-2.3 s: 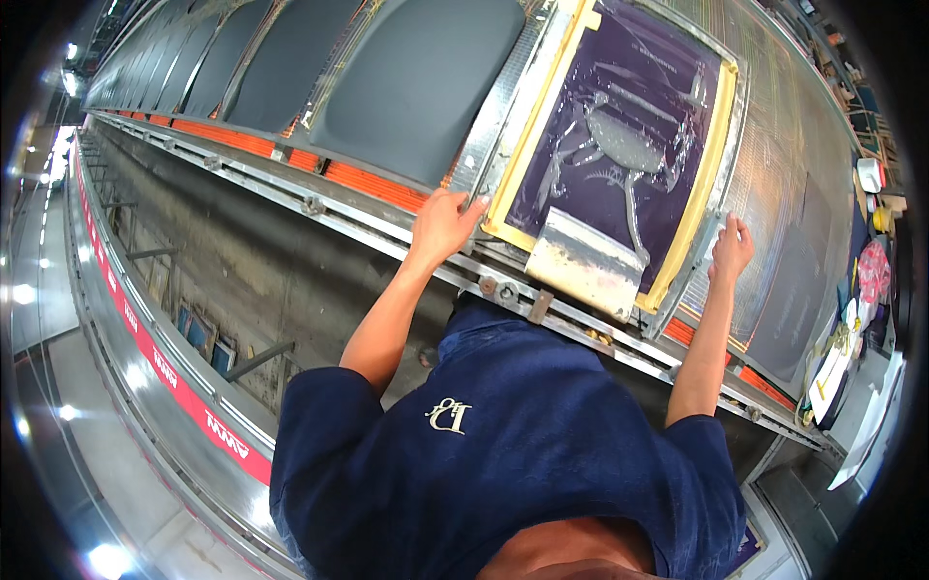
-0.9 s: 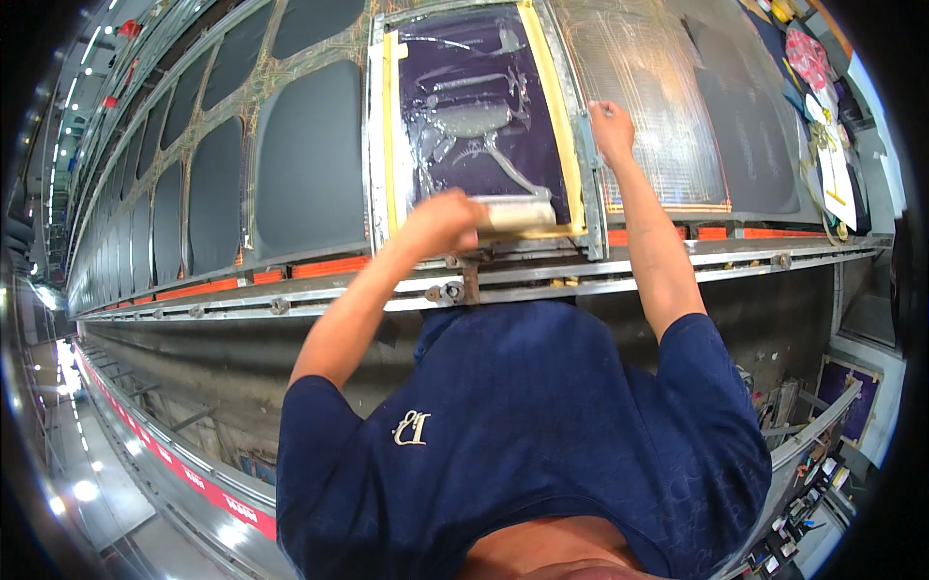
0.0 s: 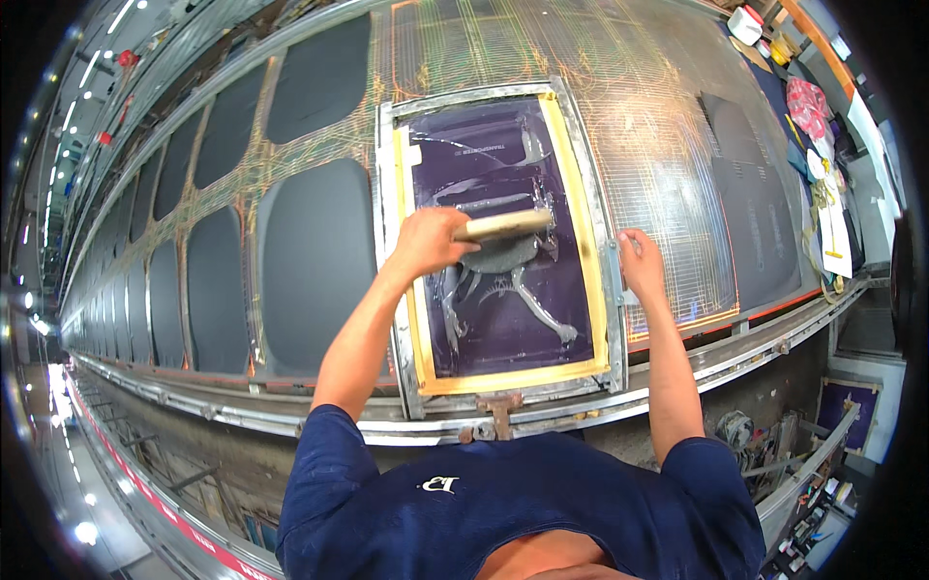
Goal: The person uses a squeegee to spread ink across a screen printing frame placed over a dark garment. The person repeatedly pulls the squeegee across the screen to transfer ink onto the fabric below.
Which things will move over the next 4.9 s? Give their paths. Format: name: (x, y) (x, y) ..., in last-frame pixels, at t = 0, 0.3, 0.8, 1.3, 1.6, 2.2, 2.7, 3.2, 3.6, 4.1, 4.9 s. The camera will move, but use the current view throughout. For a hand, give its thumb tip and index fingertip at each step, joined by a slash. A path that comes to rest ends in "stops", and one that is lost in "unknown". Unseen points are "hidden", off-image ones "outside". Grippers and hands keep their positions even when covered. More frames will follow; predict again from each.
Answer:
wooden-handled squeegee: (489, 231) (493, 182) (515, 181) (526, 197) (493, 194) (486, 99) (503, 263) (511, 295) (492, 111) (498, 196) (519, 330)
left hand: (472, 246)/(467, 230) (476, 197)/(466, 181) (403, 344)/(372, 328) (396, 279)/(389, 265) (445, 195)/(426, 186) (460, 117)/(446, 107) (474, 282)/(467, 269) (479, 313)/(475, 298) (468, 126)/(453, 112) (472, 211)/(461, 203) (488, 345)/(486, 328)
right hand: (619, 236)/(623, 232) (546, 188)/(543, 141) (553, 193)/(557, 173) (568, 212)/(571, 184) (531, 203)/(535, 186) (508, 110)/(509, 93) (547, 264)/(539, 253) (553, 295)/(549, 282) (518, 119)/(520, 100) (535, 198)/(534, 187) (619, 219)/(623, 220)

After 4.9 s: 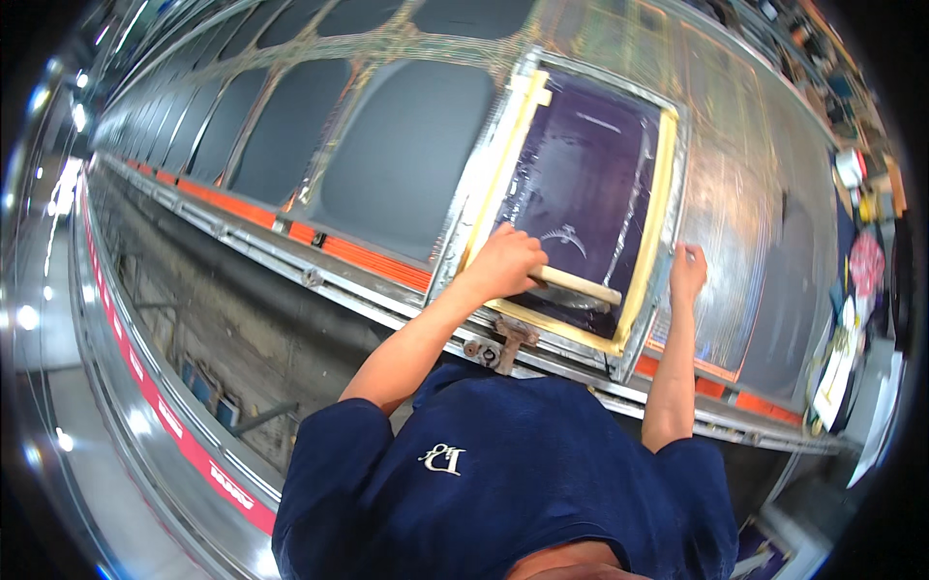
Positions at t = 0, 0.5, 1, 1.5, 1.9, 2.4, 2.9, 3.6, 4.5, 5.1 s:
wooden-handled squeegee: (560, 283) (510, 265) (365, 205) (369, 205) (363, 223) (371, 214) (432, 61) (420, 102) (455, 43) (373, 207)
purple screen printing frame: (576, 200) (542, 162) (419, 144) (421, 156) (418, 152) (419, 153) (417, 165) stops
left hand: (529, 281)/(536, 264) (468, 264)/(482, 249) (345, 204)/(349, 191) (353, 215)/(358, 186) (330, 229)/(343, 211) (345, 213)/(354, 203) (411, 67)/(413, 58) (398, 107)/(406, 98) (432, 51)/(435, 41) (352, 210)/(355, 197)
right hand: (679, 240)/(681, 244) (666, 209)/(668, 214) (495, 165)/(502, 171) (497, 169)/(503, 174) (500, 171)/(508, 174) (506, 177)/(517, 182) (488, 127)/(511, 110) (436, 114)/(449, 104) (467, 58)/(484, 54) (400, 220)/(402, 210)

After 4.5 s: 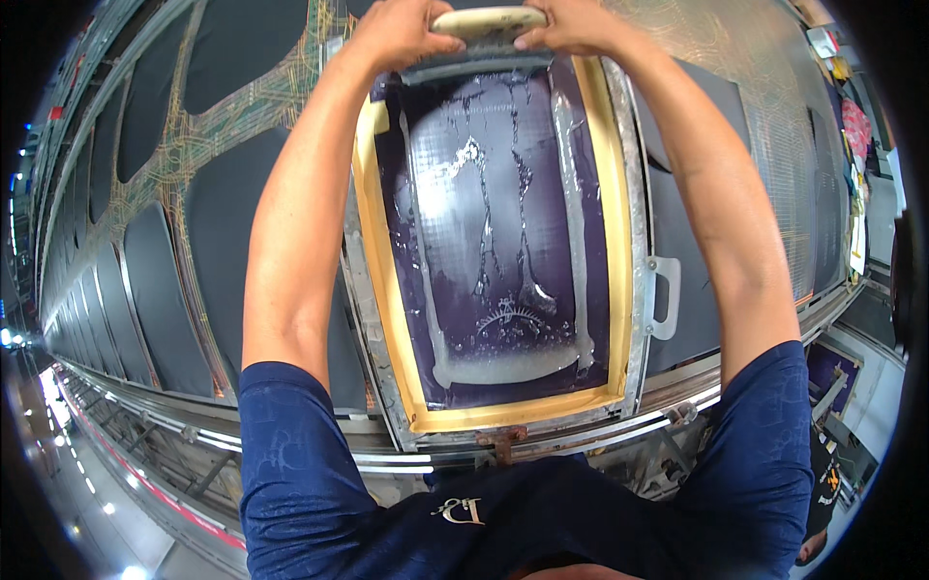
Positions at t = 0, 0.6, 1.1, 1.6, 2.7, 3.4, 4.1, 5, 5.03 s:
wooden-handled squeegee: (488, 25) (527, 357) (530, 372) (313, 390) (222, 150) (280, 345) (249, 92) (303, 383) (302, 382)
purple screen printing frame: (499, 232) (499, 232) (508, 205) (303, 229) (298, 262) (298, 262) (298, 262) (322, 237) (324, 234)
left hand: (460, 49)/(448, 27) (494, 372)/(496, 359) (492, 381)/(493, 369) (299, 400)/(288, 391) (216, 168)/(210, 150) (262, 354)/(256, 342) (230, 125)/(229, 99) (289, 388)/(279, 371) (288, 386)/(279, 372)
right hand: (519, 47)/(532, 33) (570, 353)/(571, 343) (669, 225)/(669, 227) (432, 253)/(445, 249) (233, 172)/(251, 125) (320, 348)/(307, 332) (278, 101)/(293, 81) (428, 246)/(455, 241) (426, 245)/(451, 243)

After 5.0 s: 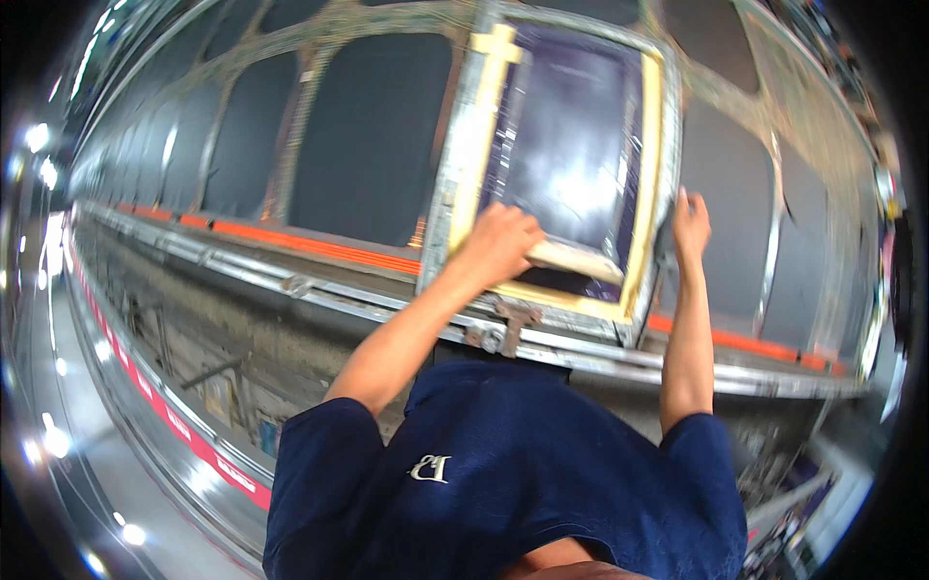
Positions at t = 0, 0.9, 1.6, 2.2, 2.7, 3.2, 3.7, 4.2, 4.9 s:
wooden-handled squeegee: (560, 257) (339, 266) (387, 35) (378, 106) (375, 108) (399, 23) (359, 214) (356, 218) (228, 232)
purple screen printing frame: (563, 159) (393, 138) (383, 144) (383, 144) (383, 144) (383, 144) (383, 144) (411, 138) (273, 137)
left hand: (528, 262)/(537, 240) (315, 272)/(319, 252) (371, 50)/(366, 41) (357, 121)/(352, 109) (352, 123)/(347, 109) (381, 39)/(379, 24) (338, 215)/(336, 200) (333, 227)/(335, 208) (218, 240)/(215, 226)
right hand: (684, 190)/(687, 199) (490, 138)/(500, 148) (398, 40)/(420, 23) (403, 120)/(416, 104) (402, 123)/(414, 109) (423, 35)/(436, 24) (381, 224)/(393, 197) (510, 139)/(521, 151) (314, 133)/(329, 136)

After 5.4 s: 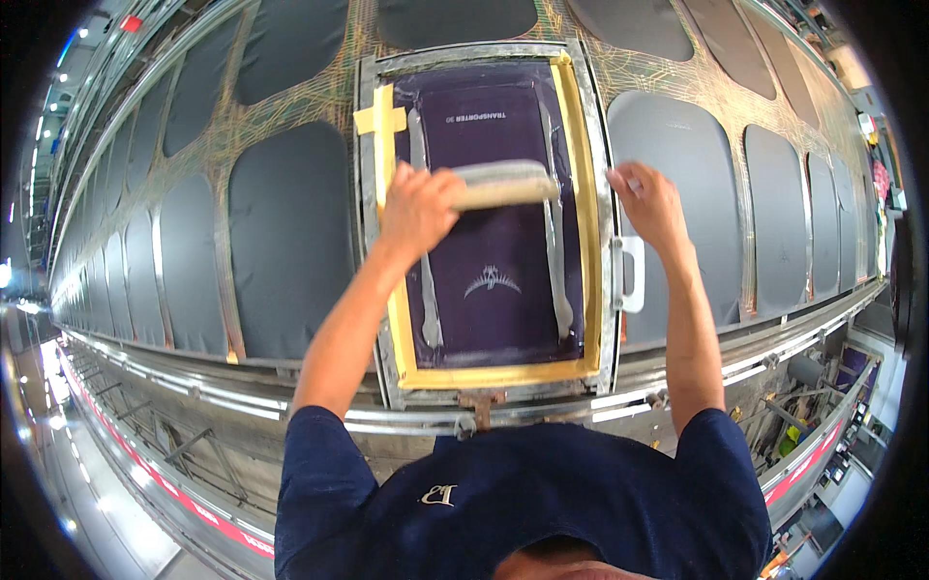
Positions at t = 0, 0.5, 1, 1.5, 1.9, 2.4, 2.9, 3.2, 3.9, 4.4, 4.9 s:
wooden-handled squeegee: (491, 193) (478, 65) (505, 322) (480, 81) (482, 76) (512, 332) (510, 341) (395, 340) (306, 363) (284, 139) (285, 166)
purple screen printing frame: (489, 217) (489, 217) (489, 217) (489, 217) (489, 217) (489, 217) (496, 203) (392, 201) (317, 234) (300, 244) (300, 244)
left hand: (451, 213)/(459, 188) (461, 84)/(444, 70) (477, 329)/(473, 314) (462, 105)/(449, 83) (463, 100)/(446, 84) (487, 344)/(480, 325) (467, 357)/(472, 337) (371, 358)/(368, 329) (284, 366)/(285, 351) (267, 158)/(262, 148) (271, 186)/(271, 168)
right hand: (608, 178)/(619, 172) (513, 78)/(522, 64) (542, 316)/(545, 305) (518, 94)/(521, 79) (517, 94)/(530, 79) (543, 333)/(551, 311) (646, 210)/(651, 218) (533, 214)/(539, 220) (408, 233)/(422, 233) (278, 146)/(294, 112) (305, 175)/(318, 154)

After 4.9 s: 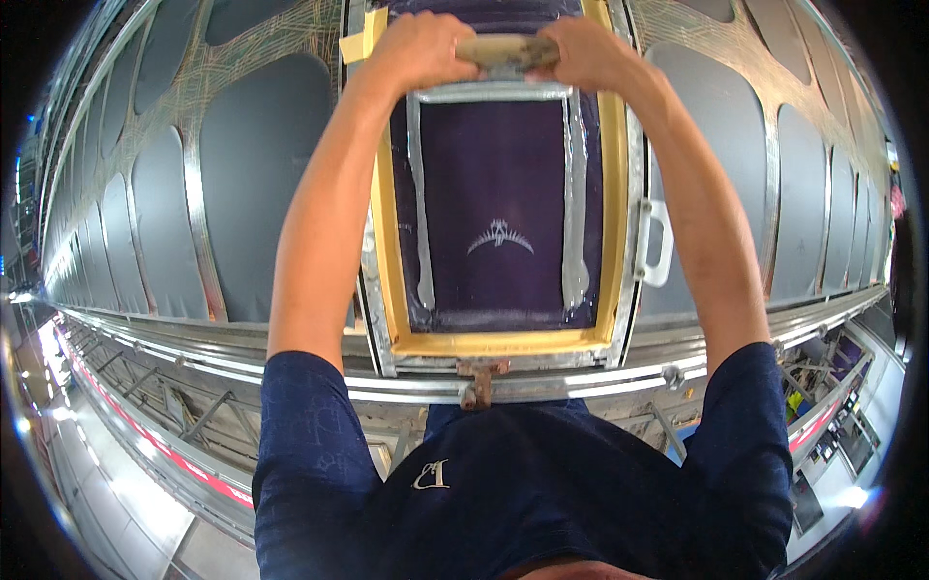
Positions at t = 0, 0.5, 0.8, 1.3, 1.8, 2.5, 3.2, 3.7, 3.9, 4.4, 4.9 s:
wooden-handled squeegee: (501, 55) (513, 240) (499, 4) (505, 34) (521, 290) (390, 295) (281, 280) (257, 49) (268, 35) (290, 270) (261, 78)
purple screen printing frame: (498, 168) (498, 168) (498, 168) (498, 168) (498, 168) (388, 148) (306, 172) (297, 184) stops
left hand: (481, 76)/(470, 53) (485, 253)/(476, 231) (475, 28)/(462, 7) (485, 60)/(473, 37) (493, 302)/(485, 276) (361, 310)/(361, 289) (262, 285)/(258, 277) (247, 73)/(243, 63) (251, 65)/(250, 48) (273, 279)/(266, 266) (243, 109)/(242, 93)
right hand: (535, 76)/(550, 57) (544, 256)/(556, 234) (529, 27)/(534, 5) (538, 58)/(549, 39) (591, 242)/(604, 215) (557, 158)/(569, 163) (411, 174)/(430, 175) (269, 55)/(284, 28) (285, 47)/(301, 30) (318, 270)/(315, 255) (283, 90)/(297, 70)

